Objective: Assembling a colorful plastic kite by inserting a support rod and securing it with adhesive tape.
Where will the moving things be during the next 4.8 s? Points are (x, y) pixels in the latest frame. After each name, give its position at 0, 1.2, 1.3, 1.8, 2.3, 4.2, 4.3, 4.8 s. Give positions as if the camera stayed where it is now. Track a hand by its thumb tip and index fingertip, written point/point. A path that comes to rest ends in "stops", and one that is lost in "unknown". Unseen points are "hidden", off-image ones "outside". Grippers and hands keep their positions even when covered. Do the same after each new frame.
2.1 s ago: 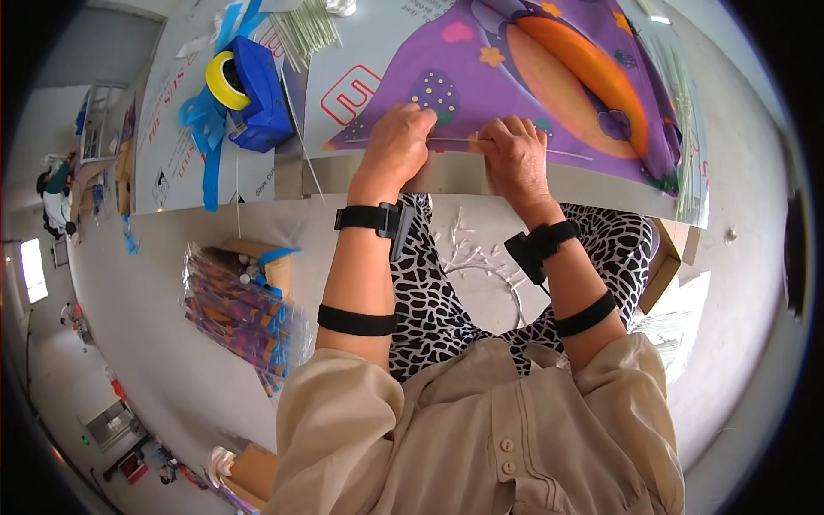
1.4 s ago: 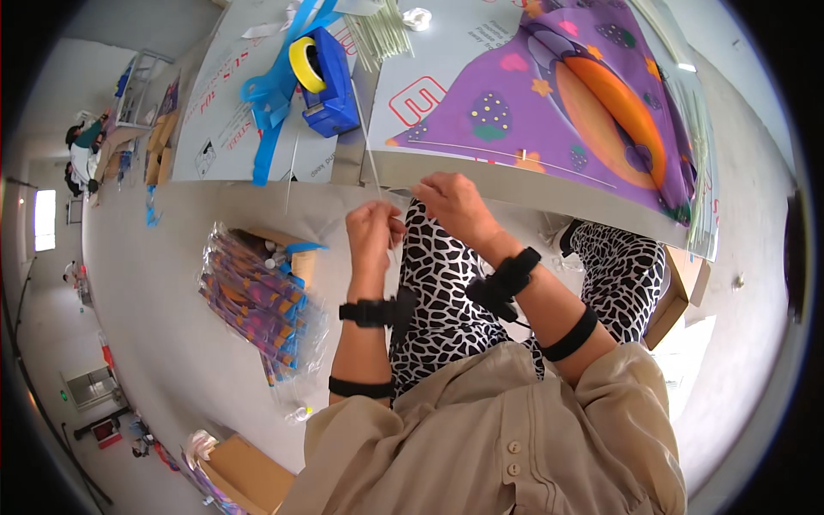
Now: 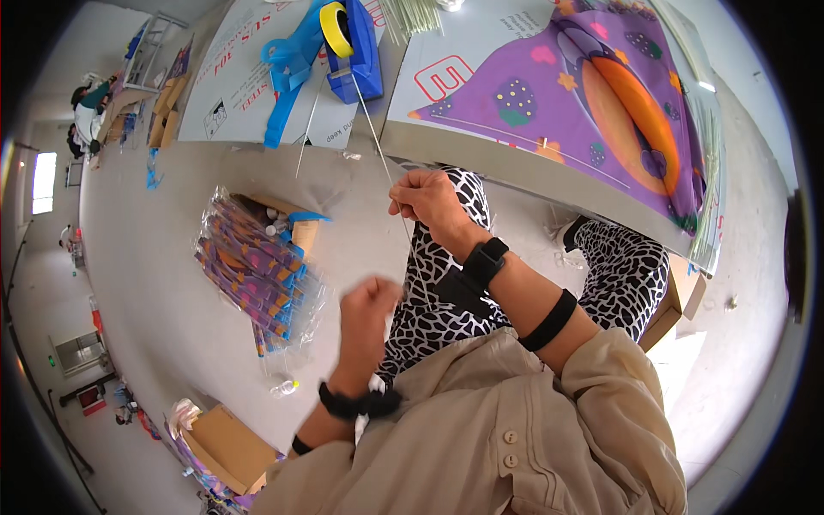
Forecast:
purple printed plastic kite sheets: (586, 103) (586, 103) (586, 103) (586, 103) (586, 103) (591, 119) stops
left hand: (397, 288)/(399, 297) (389, 331)/(385, 333) (384, 339)/(379, 340) (375, 335)/(371, 340) (343, 311)/(340, 313) (412, 114)/(411, 115) (413, 115)/(410, 116) (402, 115)/(400, 115)
right hand: (392, 193)/(395, 201) (353, 79)/(358, 85) (347, 91)/(353, 97) (346, 85)/(347, 93) (505, 75)/(509, 77) (628, 191)/(629, 197) stops

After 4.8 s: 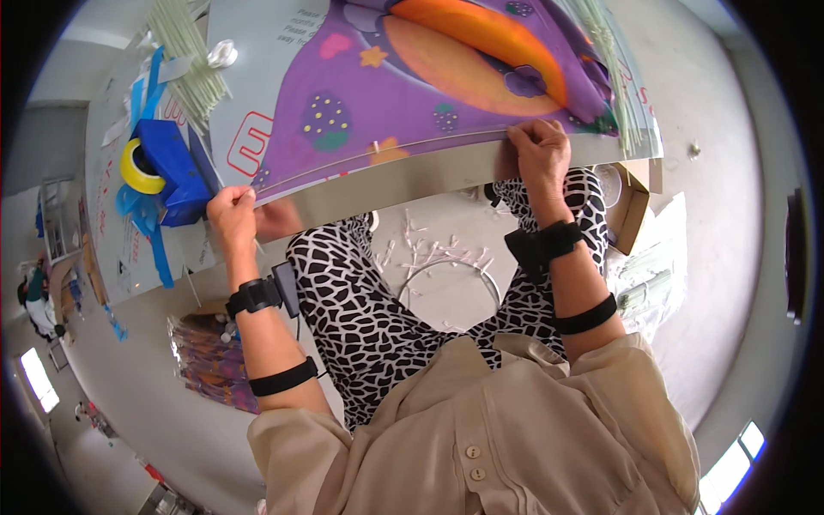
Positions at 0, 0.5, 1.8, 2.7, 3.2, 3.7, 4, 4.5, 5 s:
left hand: (250, 191)/(250, 191) (249, 188)/(250, 187) (258, 183)/(257, 185) (261, 189)/(252, 195) (255, 190)/(248, 196) (387, 190)/(356, 147) (307, 199)/(262, 178) (169, 193)/(167, 197) (174, 212)/(174, 223)
right hand: (510, 131)/(516, 133) (511, 129)/(517, 134) (514, 127)/(525, 132) (515, 128)/(530, 134) (518, 126)/(533, 132) (397, 190)/(403, 135) (467, 162)/(502, 113) (442, 187)/(451, 172) (439, 179)/(449, 166)

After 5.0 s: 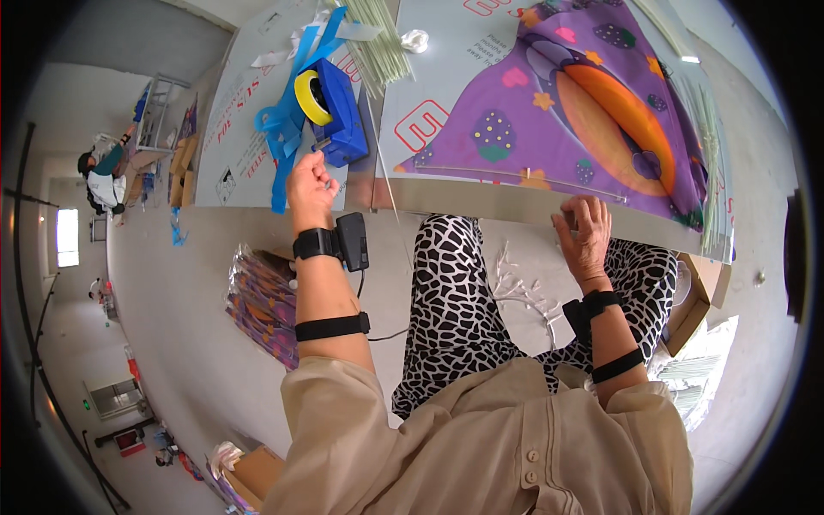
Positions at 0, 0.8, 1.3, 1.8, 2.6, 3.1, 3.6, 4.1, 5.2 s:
small piece of clear tape: hidden hidden hidden (495, 148) (510, 147) (512, 152) (503, 158) (495, 165) hidden
left hand: (318, 150)/(314, 159) (311, 128)/(290, 126) (325, 164)/(320, 164) (499, 168)/(493, 148) (511, 168)/(512, 156) (512, 165)/(515, 157) (516, 163)/(510, 144) (495, 173)/(494, 159) unknown
right hand: (559, 218)/(570, 211) (559, 218)/(570, 211) (557, 217)/(568, 210) (568, 220)/(571, 214) (564, 185)/(568, 176) (549, 179)/(556, 169) (540, 178)/(553, 168) (534, 168)/(554, 167) (538, 162)/(553, 163)

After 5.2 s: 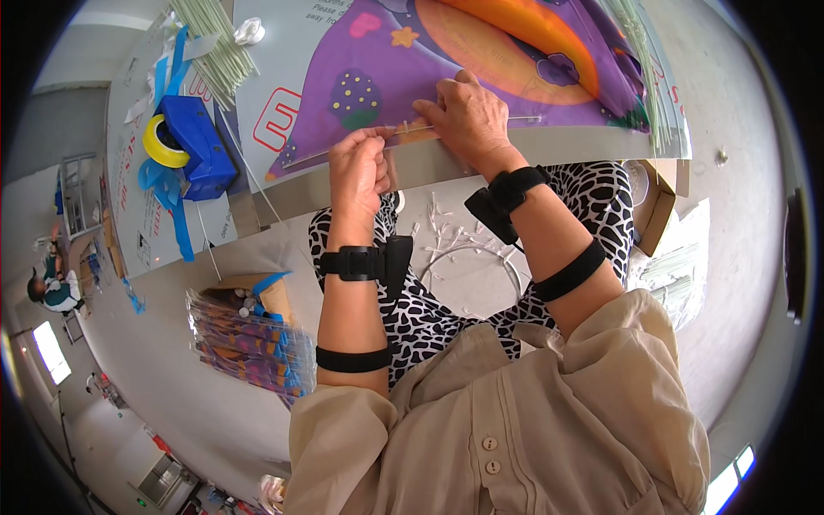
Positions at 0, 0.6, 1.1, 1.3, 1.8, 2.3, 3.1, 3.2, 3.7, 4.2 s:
purple printed plastic kite sheets: (457, 51) (457, 51) (457, 51) (457, 51) (462, 50) (474, 32) (471, 31) (471, 29) (468, 35) (478, 55)
right hand: (421, 108)/(441, 102) (401, 138)/(444, 102) (434, 149)/(436, 103) (443, 160)/(437, 108) (493, 145)/(497, 98) (524, 114)/(525, 111) (555, 34)/(577, 36) (553, 32)/(571, 31) (540, 22)/(541, 10) (506, 114)/(511, 87)

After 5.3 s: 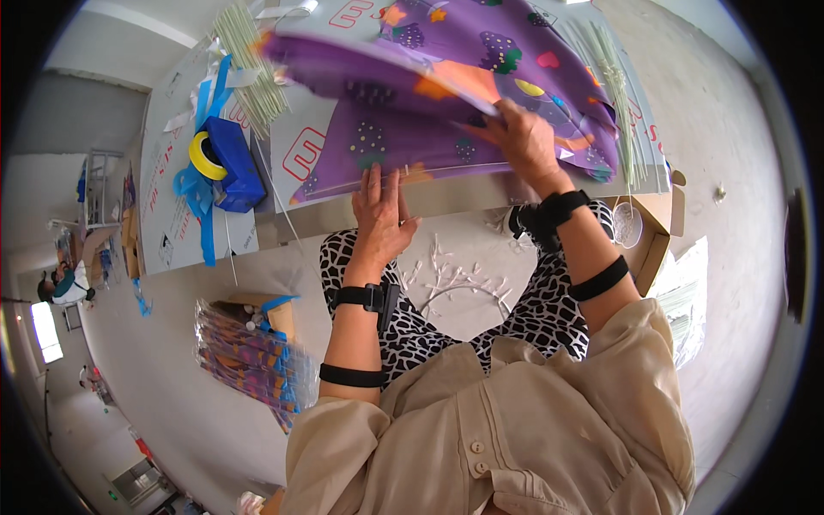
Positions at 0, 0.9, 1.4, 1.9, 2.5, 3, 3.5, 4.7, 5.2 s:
purple printed plastic kite sheets: (457, 103) (464, 97) (457, 94) (458, 96) (455, 92) (463, 71) (443, 89) (441, 114) (446, 119)
left hand: (415, 222)/(392, 171) (398, 177)/(401, 174) (406, 159)/(405, 166) (406, 152)/(403, 168) (388, 165)/(414, 160) (386, 127)/(374, 110) (326, 48)/(319, 28) (369, 41)/(367, 34) (372, 41)/(367, 35)
right hand: (489, 121)/(499, 115) (498, 124)/(508, 98) (547, 61)/(567, 51) (556, 46)/(544, 33) outside (653, 93)/(649, 56) (473, 209)/(486, 183) (483, 96)/(460, 68) (491, 92)/(487, 92)

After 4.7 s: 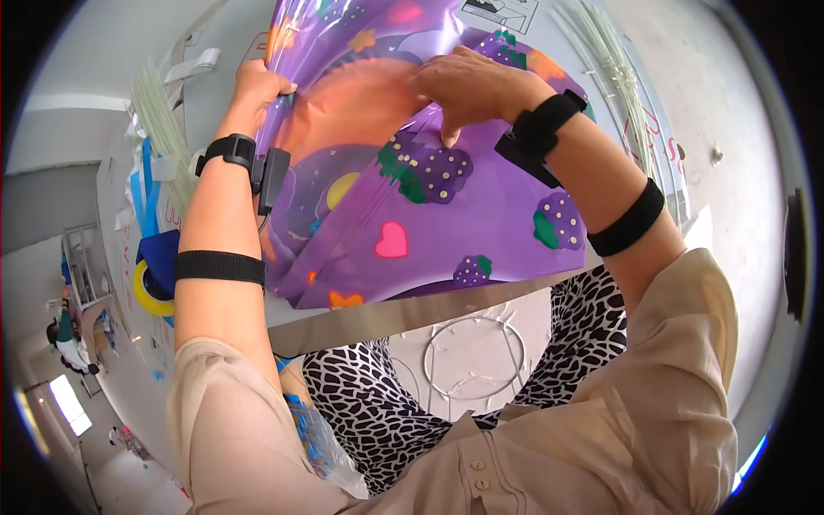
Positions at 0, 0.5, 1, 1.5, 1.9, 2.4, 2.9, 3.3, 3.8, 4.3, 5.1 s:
purple printed plastic kite sheets: (406, 161) (412, 171) (427, 221) (425, 224) (405, 208) (387, 156) (387, 153) (404, 159) (392, 167) (393, 179) (382, 176)
left hand: (295, 83)/(291, 73) (299, 81)/(291, 73) (285, 78)/(282, 68) (284, 81)/(282, 72) (245, 87)/(239, 76) (209, 117)/(198, 111) (211, 135)/(204, 130) (239, 127)/(225, 114) (266, 127)/(242, 99) (264, 155)/(256, 147) (241, 162)/(232, 155)
right hand: (457, 135)/(419, 100) (468, 139)/(462, 139) (490, 417)/(489, 406) (468, 422)/(457, 401) (503, 405)/(498, 381) (582, 283)/(576, 261) (577, 266)/(569, 244) (564, 265)/(560, 247) (560, 263)/(555, 249) (568, 251)/(566, 245) (559, 230)/(544, 199)

